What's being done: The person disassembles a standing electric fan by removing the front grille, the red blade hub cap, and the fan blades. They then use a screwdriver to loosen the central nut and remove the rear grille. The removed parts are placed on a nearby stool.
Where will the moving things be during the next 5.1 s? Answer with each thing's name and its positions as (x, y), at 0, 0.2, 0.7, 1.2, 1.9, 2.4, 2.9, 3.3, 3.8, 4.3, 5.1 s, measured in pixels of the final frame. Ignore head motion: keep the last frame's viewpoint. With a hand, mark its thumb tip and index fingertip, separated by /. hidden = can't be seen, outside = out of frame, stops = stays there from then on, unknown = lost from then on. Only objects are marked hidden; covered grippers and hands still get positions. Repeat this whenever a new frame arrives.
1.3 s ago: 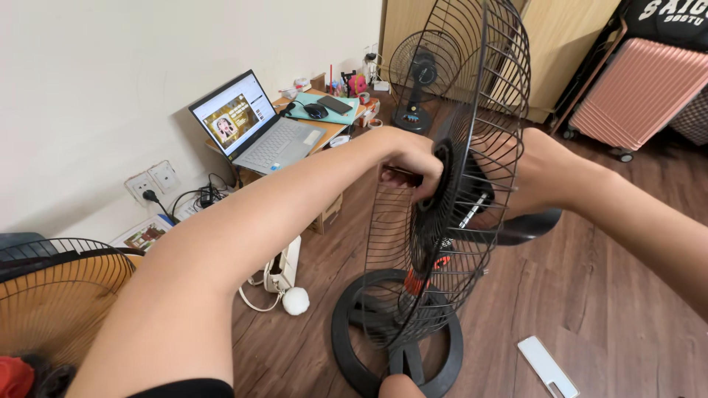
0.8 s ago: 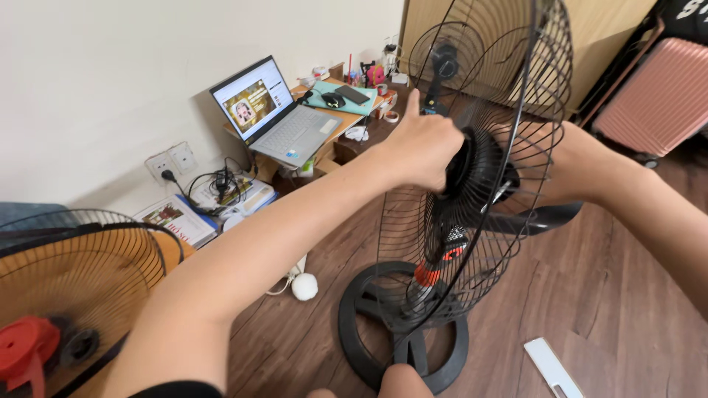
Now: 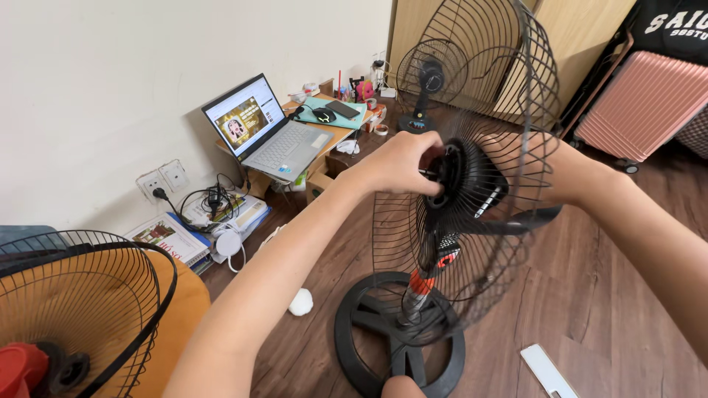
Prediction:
black wire rear fan grille: (465, 171) (467, 170) (463, 171) (466, 168) (489, 164) (484, 167) (468, 177) (451, 194) (447, 190) (454, 190) (462, 189)
black plastic grille lock nut: (445, 174) (445, 171) (445, 171) (445, 171) (453, 167) (450, 168) (446, 178) (441, 190) (437, 177) (439, 181) (440, 187)
screwdriver: (489, 201) (489, 197) (482, 202) (489, 198) (508, 191) (501, 191) (494, 211) (496, 227) (497, 222) (506, 225) (515, 218)
left hand: (437, 188)/(437, 156) (446, 175)/(433, 159) (436, 188)/(420, 163) (436, 182)/(419, 165) (436, 181)/(445, 146) (436, 186)/(444, 142) (432, 197)/(441, 149) (436, 208)/(432, 170) (435, 206)/(429, 154) (448, 197)/(434, 161) (446, 213)/(429, 170)
right hand: (483, 217)/(477, 152) (480, 209)/(483, 150) (485, 202)/(483, 143) (488, 201)/(477, 133) (500, 211)/(486, 134) (490, 193)/(491, 106) (493, 219)/(475, 139) (486, 240)/(469, 154) (487, 236)/(469, 149) (498, 238)/(476, 149) (495, 228)/(478, 151)

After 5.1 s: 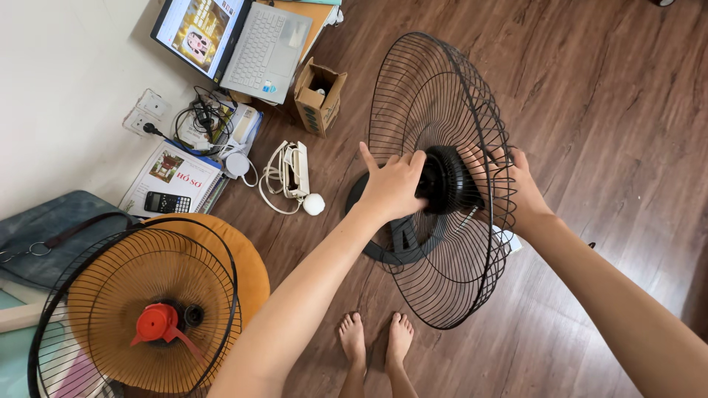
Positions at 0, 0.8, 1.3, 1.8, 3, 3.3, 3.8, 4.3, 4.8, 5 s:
black wire rear fan grille: (442, 180) (440, 180) (441, 178) (441, 179) (438, 179) (437, 178) (438, 179) (438, 179) (444, 173) (448, 166)
black plastic grille lock nut: (427, 179) (426, 180) (426, 180) (426, 180) (428, 181) (427, 182) (427, 183) (426, 183) (379, 199) (354, 206)
screwdriver: (473, 211) (469, 215) (469, 213) (470, 215) (470, 215) (469, 215) (469, 217) (469, 218) (470, 217) (458, 270)
left hand: (428, 205)/(420, 158) (432, 200)/(424, 150) (428, 202)/(422, 155) (427, 192)/(413, 171) (425, 200)/(419, 167) (419, 204)/(423, 162) (421, 207)/(420, 166) (429, 207)/(419, 173) (382, 211)/(370, 191) (359, 219)/(344, 201)
right hand: (461, 210)/(460, 150) (459, 210)/(458, 150) (457, 211)/(457, 149) (460, 214)/(457, 151) (461, 216)/(461, 157) (464, 215)/(461, 159) (464, 215)/(462, 163) (462, 217)/(462, 160) (463, 219)/(464, 152) (477, 210)/(468, 157)

